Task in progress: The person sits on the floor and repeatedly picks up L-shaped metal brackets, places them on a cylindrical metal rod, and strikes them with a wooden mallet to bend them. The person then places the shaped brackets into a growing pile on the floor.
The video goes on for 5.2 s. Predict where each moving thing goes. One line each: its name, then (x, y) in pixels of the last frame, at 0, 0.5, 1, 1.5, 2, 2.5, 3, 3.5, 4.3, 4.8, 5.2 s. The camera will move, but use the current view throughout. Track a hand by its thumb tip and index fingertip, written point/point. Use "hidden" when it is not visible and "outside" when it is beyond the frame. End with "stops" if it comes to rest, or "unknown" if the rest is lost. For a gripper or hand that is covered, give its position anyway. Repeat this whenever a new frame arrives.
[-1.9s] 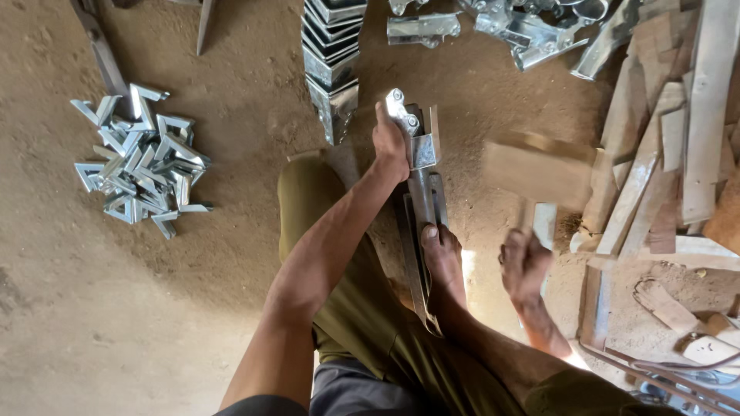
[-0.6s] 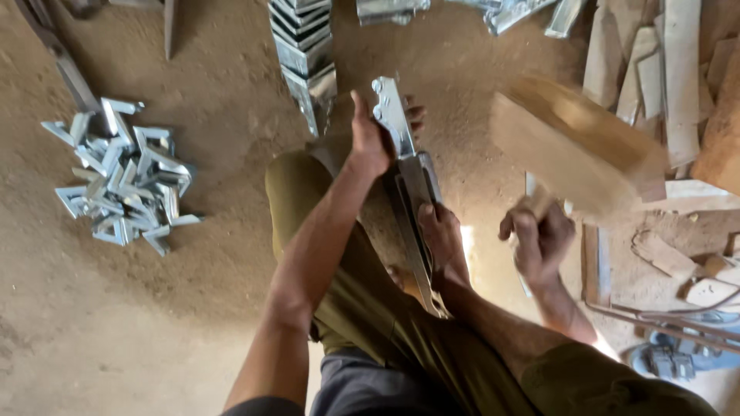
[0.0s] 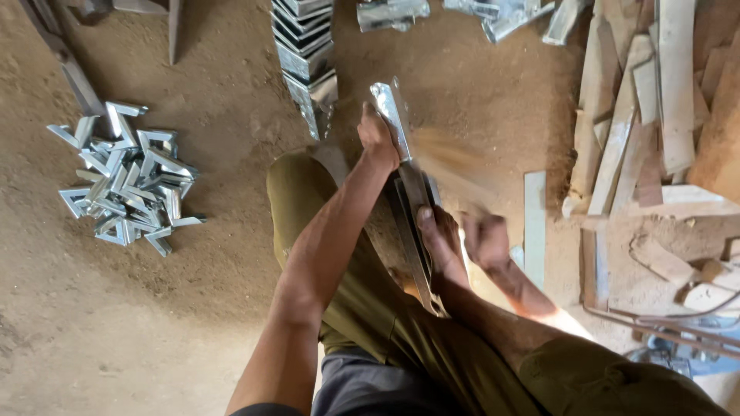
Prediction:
wooden mallet: (460, 170) (495, 140) (526, 105) (458, 157) (459, 158) (508, 99) (510, 127) (434, 96) (487, 119) (516, 148) (525, 158)
shiny metal bracket: (392, 119) (397, 118) (401, 120) (514, 92) (586, 248) stops
shiny metal bracket: (316, 110) (316, 110) (316, 110) (316, 110) (309, 103) (408, 149) (394, 142) (389, 142) (397, 151) (394, 125) (395, 119)
left hand: (363, 103)/(386, 111) (361, 98)/(419, 110) (366, 90)/(415, 114) (487, 67)/(482, 43) (323, 108)/(247, 87) (393, 96)/(384, 105) (340, 74)/(378, 89) (348, 63)/(409, 86) (394, 92)/(390, 82) (412, 164)/(389, 95) (349, 94)/(366, 104)
right hand: (471, 215)/(470, 216) (502, 205)/(494, 221) (489, 184)/(482, 206) (471, 214)/(478, 218) (471, 217)/(476, 224) (509, 198)/(497, 204) (497, 180)/(483, 186) (474, 164)/(471, 181) (486, 180)/(482, 208) (504, 211)/(498, 236) (508, 223)/(492, 232)

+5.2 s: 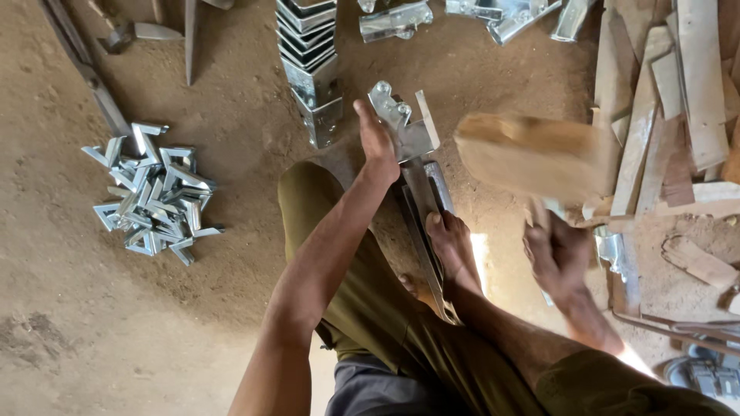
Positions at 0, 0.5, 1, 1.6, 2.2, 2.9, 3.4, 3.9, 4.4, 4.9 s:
wooden mallet: (535, 158) (594, 183) (488, 126) (484, 144) (650, 172) (499, 133) (486, 149) (463, 132) (477, 165) (474, 159)
shiny metal bracket: (405, 124) (399, 131) (397, 128) (402, 128) (402, 122) (406, 125) (410, 125) (392, 80) (580, 240) (580, 240)
left hand: (357, 101)/(376, 110) (356, 103)/(386, 120) (364, 95)/(420, 109) (353, 107)/(409, 114) (375, 100)/(408, 109) (366, 100)/(430, 108) (370, 92)/(419, 112) (346, 45)/(401, 53) (359, 92)/(277, 64) (319, 128)/(311, 114)
right hand: (519, 227)/(504, 236) (526, 221)/(517, 241) (491, 203)/(481, 223) (498, 205)/(497, 226) (539, 232)/(521, 230) (501, 204)/(496, 220) (488, 205)/(480, 218) (480, 196)/(489, 213) (488, 225)/(499, 237) (489, 220)/(500, 244)

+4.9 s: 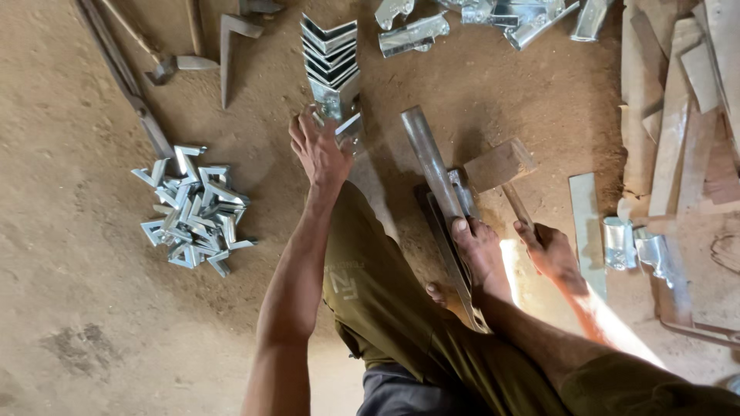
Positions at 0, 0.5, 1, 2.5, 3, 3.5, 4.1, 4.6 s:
wooden mallet: (498, 165) (545, 113) (536, 121) (531, 164) (533, 153) (616, 178) (502, 155) (531, 152)
shiny metal bracket: (340, 127) (440, 163) (432, 161) (411, 90) (415, 125) (427, 133) stops
left hand: (344, 142)/(336, 129) (423, 115)/(406, 113) (363, 96)/(406, 108) (435, 124)/(431, 103) (420, 114)/(377, 103) (376, 122)/(397, 133) (384, 118)/(423, 119) (390, 108)/(441, 104)
right hand: (517, 226)/(530, 251) (559, 208)/(547, 216) (521, 176)/(514, 188) (535, 219)/(531, 244) (538, 217)/(536, 239) (556, 223)/(537, 233) (525, 215)/(522, 236) (507, 196)/(504, 211)

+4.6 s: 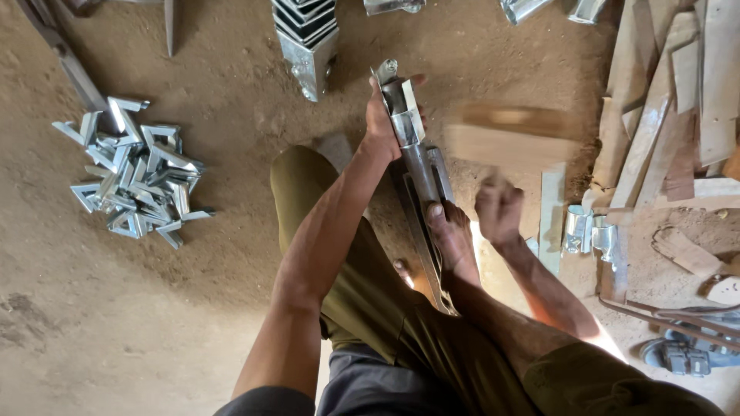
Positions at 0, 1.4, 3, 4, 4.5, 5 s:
wooden mallet: (511, 136) (493, 135) (472, 149) (468, 129) (518, 99) (533, 109)
shiny metal bracket: (400, 106) (400, 108) (584, 215) (580, 274) stops
shiny metal bracket: (309, 69) (309, 69) (309, 69) (312, 84) (418, 144) (403, 138)
left hand: (369, 74)/(424, 74) (387, 90)/(409, 94) (410, 79)/(359, 37) (324, 101)/(264, 55) (402, 94)/(391, 99) (344, 60)/(380, 80)
right hand: (482, 180)/(477, 194) (489, 200)/(492, 217) (479, 208)/(484, 215) (481, 198)/(488, 217) (528, 196)/(516, 209) (512, 172)/(496, 181)

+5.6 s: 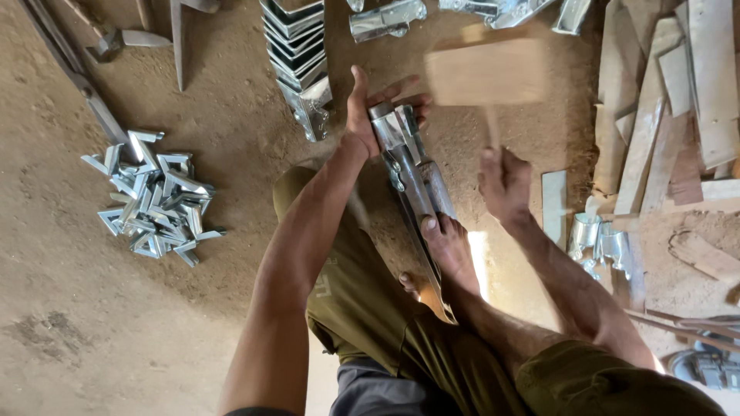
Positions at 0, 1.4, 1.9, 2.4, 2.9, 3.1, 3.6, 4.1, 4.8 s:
wooden mallet: (487, 74) (510, 136) (492, 138) (556, 171) (494, 110) (499, 139) (452, 150) (484, 146) (720, 285)
shiny metal bracket: (400, 141) (401, 123) (393, 123) (390, 123) (383, 128) stops
left hand: (348, 64)/(416, 73) (355, 103)/(371, 109) (353, 105)/(390, 119) (365, 97)/(416, 106) (365, 106)/(412, 107) (350, 109)/(405, 114) (364, 96)/(391, 108) (370, 106)/(391, 108) (374, 105)/(417, 109)
right hand: (485, 162)/(477, 178) (516, 208)/(510, 230) (509, 207)/(502, 225) (504, 204)/(491, 218) (495, 181)/(492, 203) (501, 198)/(499, 218) (477, 213)/(475, 228) (488, 208)/(493, 222) (632, 281)/(586, 267)

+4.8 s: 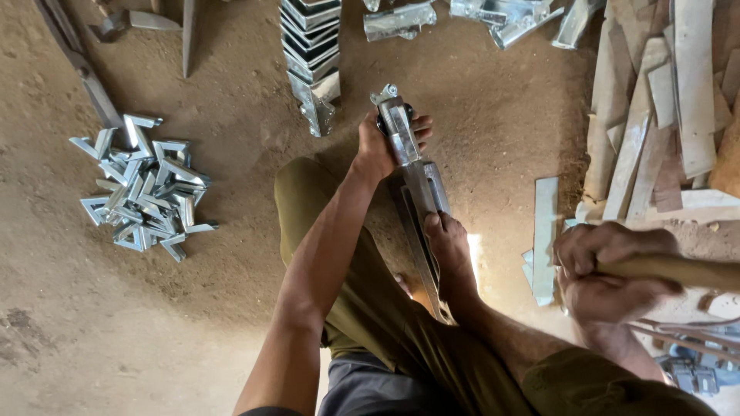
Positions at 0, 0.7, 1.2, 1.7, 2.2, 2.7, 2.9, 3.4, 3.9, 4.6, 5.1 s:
wooden mallet: (711, 274) (460, 126) (466, 166) (492, 157) (561, 214) (450, 101) (542, 164) (478, 74) (496, 146) (496, 167) (495, 153)
shiny metal bracket: (397, 125) (388, 96) (539, 271) (565, 297) stops
shiny metal bracket: (317, 109) (317, 109) (317, 109) (374, 157) (410, 151) (398, 150) (399, 145) (405, 133) (397, 135) (393, 125) (402, 130)
left hand: (377, 106)/(419, 112) (358, 64)/(399, 71) (422, 116)/(404, 82) (378, 141)/(333, 100) (352, 91)/(370, 119) (348, 77)/(399, 94) (352, 72)/(413, 86) (359, 59)/(429, 75) (411, 102)/(387, 100) (406, 170)/(423, 141) (362, 109)/(364, 118)
right hand: (630, 271)/(584, 261) (470, 191)/(471, 207) (473, 229)/(481, 238) (487, 212)/(490, 223) (506, 203)/(498, 206) (476, 173)/(473, 159) (491, 176)/(496, 174) (481, 160)/(471, 179) (496, 203)/(492, 228) (502, 223)/(499, 246) (507, 219)/(501, 237)

